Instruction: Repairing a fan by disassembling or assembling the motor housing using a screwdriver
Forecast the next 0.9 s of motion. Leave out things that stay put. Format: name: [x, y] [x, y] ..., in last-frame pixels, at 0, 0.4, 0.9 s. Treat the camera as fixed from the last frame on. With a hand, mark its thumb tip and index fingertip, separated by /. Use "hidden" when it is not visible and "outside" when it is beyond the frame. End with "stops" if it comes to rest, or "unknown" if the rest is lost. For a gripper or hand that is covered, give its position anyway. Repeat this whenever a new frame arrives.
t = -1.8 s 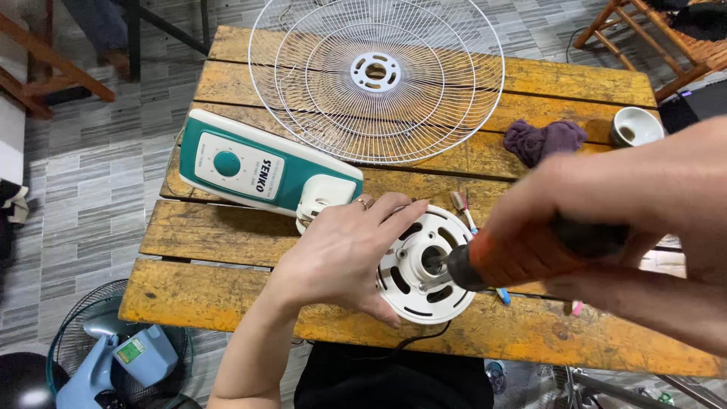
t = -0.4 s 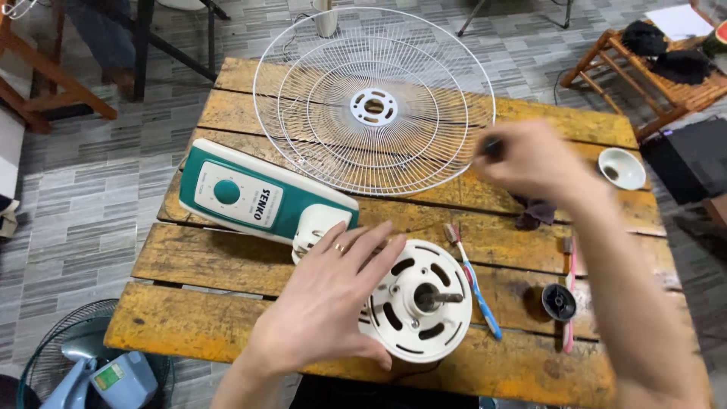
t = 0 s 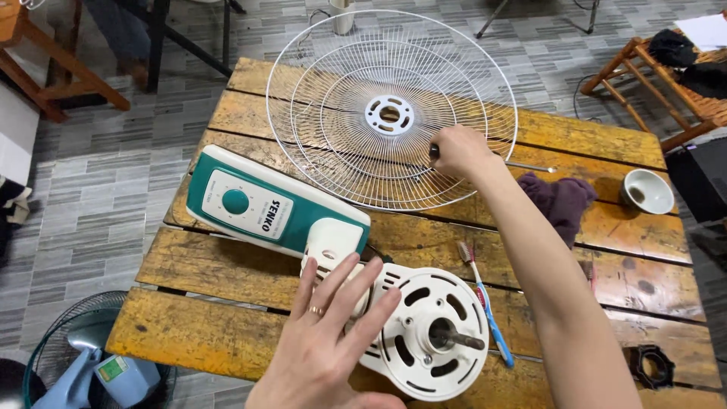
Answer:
orange and black screwdriver: [477, 159] [469, 158] [583, 270]
left hand: outside/[396, 294] [380, 384]/[385, 378] outside
right hand: [441, 158]/[442, 164] [430, 161]/[429, 152] [532, 260]/[538, 276]

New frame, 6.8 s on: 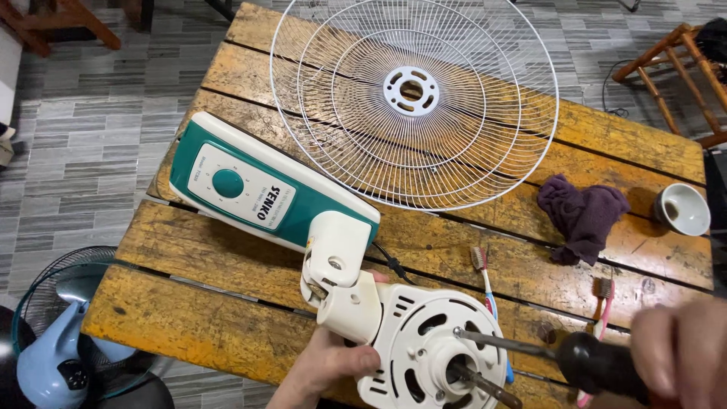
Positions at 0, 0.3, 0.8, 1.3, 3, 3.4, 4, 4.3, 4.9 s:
white and teal Senko fan body with motor: [341, 273] [338, 274] [348, 277] [346, 273] [355, 254] [354, 260] [342, 270] [342, 263] [378, 280]
orange and black screwdriver: [596, 364] [616, 337] [621, 324] [626, 306] hidden [606, 342] outside outside outside
small silver screw: [458, 332] [456, 333] [462, 334] [470, 335] hidden [458, 334] [487, 381] [503, 394] [567, 389]
left hand: [376, 357]/[382, 282] [375, 352]/[384, 283] [380, 350]/[387, 284] [377, 346]/[390, 286] [371, 386]/[447, 295] [365, 395]/[435, 285] [351, 328]/[368, 272] [367, 318]/[367, 264] [406, 343]/[412, 284]
right hand: outside [686, 361]/[627, 276] unknown

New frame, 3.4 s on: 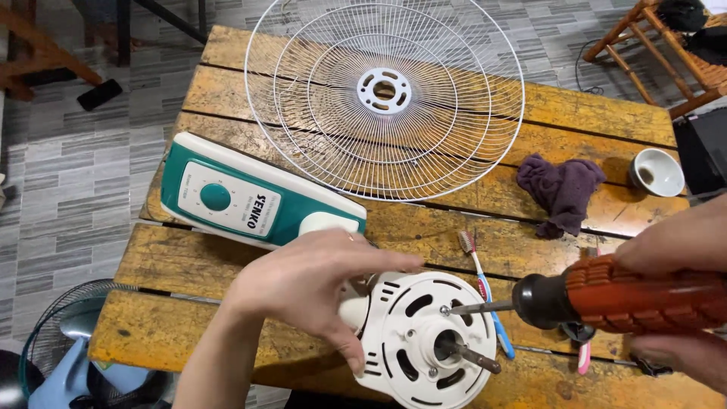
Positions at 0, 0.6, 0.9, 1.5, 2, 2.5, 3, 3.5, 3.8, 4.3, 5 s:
white and teal Senko fan body with motor: [335, 250] [332, 266] [332, 259] [363, 268] [311, 347] [270, 363] [219, 308] [214, 299] [211, 293] [226, 293] [239, 304]
orange and black screwdriver: [579, 298] [605, 354] [614, 358] outside [612, 364] outside [563, 327] [556, 355] [539, 365] [497, 360] [499, 379]
small silver screw: [444, 310] [463, 341] [477, 350] [535, 338] [443, 350] [438, 386] [468, 300] [469, 308] [460, 301] [444, 289] [449, 309]
left hand: [358, 373]/[415, 264] [345, 319]/[359, 266] [360, 308]/[357, 259] [395, 323]/[398, 270] outside/[357, 324] outside/[334, 323] [337, 321]/[344, 275] [324, 302]/[334, 265] [312, 305]/[321, 269] [250, 317]/[258, 276] [281, 317]/[285, 275]
right hand: [633, 344]/[630, 237] outside/[576, 300] outside/[603, 306] outside/[707, 270] [718, 395]/[663, 350] outside/[685, 408] [642, 353]/[605, 322] [609, 383]/[599, 359] [569, 383]/[575, 372] [499, 390]/[525, 365] [512, 402]/[515, 375]

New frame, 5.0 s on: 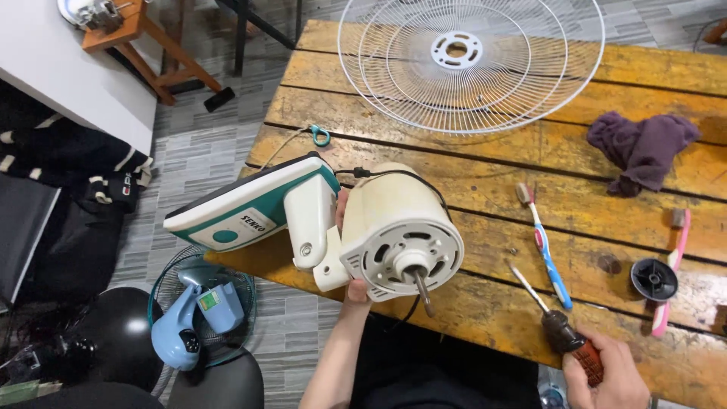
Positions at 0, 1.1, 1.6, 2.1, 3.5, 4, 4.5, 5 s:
white and teal Senko fan body with motor: [318, 233] [332, 240] [338, 243] [334, 227] [335, 224] [333, 214] [328, 209] [323, 210]
orange and black screwdriver: [561, 333] [498, 244] [501, 218] [470, 249] [470, 240] [552, 256] [671, 353] [544, 328]
small silver screw: [510, 265] [556, 149] [555, 110] [516, 175] [520, 171] [516, 202] [513, 230] [510, 254]
left hand: [351, 247]/[356, 217] [371, 265]/[369, 223] [379, 303]/[340, 233] [355, 242]/[343, 205] [369, 248]/[348, 236] [368, 241]/[346, 225] [371, 238]/[343, 226] [370, 235]/[341, 224]
right hand: [574, 356]/[580, 330] [452, 257]/[473, 251] [456, 239]/[475, 236] [418, 267]/[467, 220] [417, 257]/[462, 215] [532, 278]/[555, 261] [696, 378]/outside [532, 376]/[570, 368]

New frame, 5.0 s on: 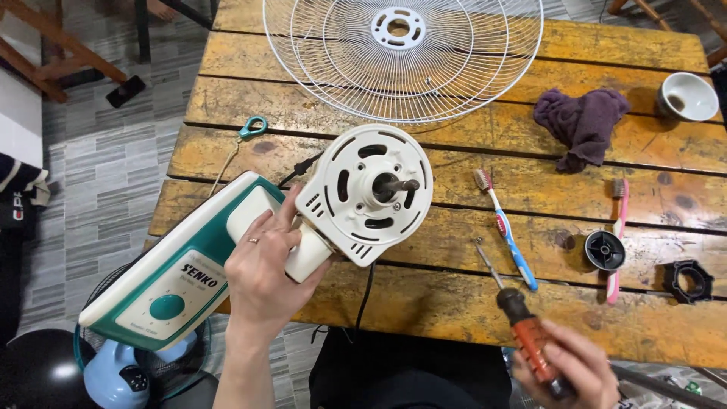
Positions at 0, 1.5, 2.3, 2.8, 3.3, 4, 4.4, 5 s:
white and teal Senko fan body with motor: [270, 227] [285, 216] [286, 217] [280, 224] [276, 226] [277, 223] [277, 227] [276, 233]
orange and black screwdriver: [518, 312] [446, 301] [449, 302] [533, 324] [556, 309] [557, 312] [571, 307] [578, 295]
small silver screw: [477, 241] [481, 238] [484, 238] [484, 250] [475, 248] [481, 247] [486, 253] [479, 251]
left hand: [332, 249]/[296, 241] [336, 250]/[303, 243] [338, 252]/[302, 244] [335, 255]/[301, 245] [336, 258]/[300, 248] [335, 258]/[300, 249] [335, 258]/[300, 251] [340, 262]/[302, 252]
right hand: [513, 363]/[549, 350] [425, 319]/[420, 311] [429, 320]/[422, 311] [526, 333]/[555, 335] [570, 322]/[587, 309] [573, 318]/[583, 312] [588, 311]/[600, 305] [616, 298]/[611, 293]

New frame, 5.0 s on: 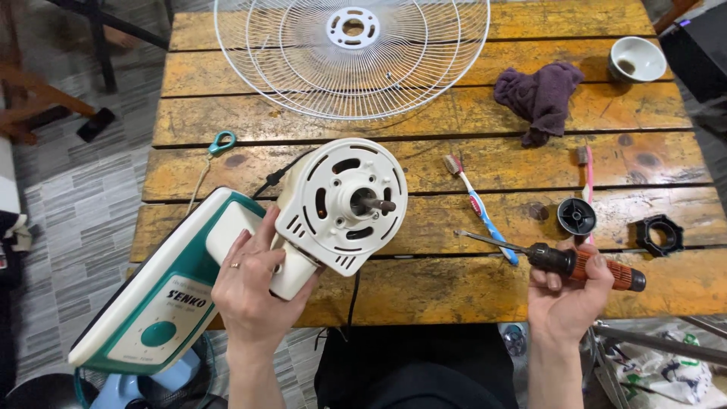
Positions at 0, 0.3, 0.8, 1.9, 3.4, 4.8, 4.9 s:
white and teal Senko fan body with motor: [252, 241] [235, 226] [216, 235] [210, 236] [210, 236] [220, 231] [225, 227]
orange and black screwdriver: [557, 261] [543, 245] [453, 214] [399, 213] [304, 284] [508, 241] [509, 242]
small silver screw: [459, 233] [440, 227] [331, 225] [255, 204] [208, 196] hidden hidden
left hand: [321, 262]/[280, 256] [300, 241]/[260, 228] [300, 259]/[293, 228] [245, 233]/[249, 214] [198, 198]/[232, 179] [332, 264]/[252, 166] [323, 258]/[258, 170]
right hand: [591, 259]/[586, 255] [579, 240]/[569, 235] [494, 202]/[475, 192] [437, 225]/[424, 190] [319, 327]/[319, 316] [536, 243]/[552, 234] [530, 274]/[558, 230]

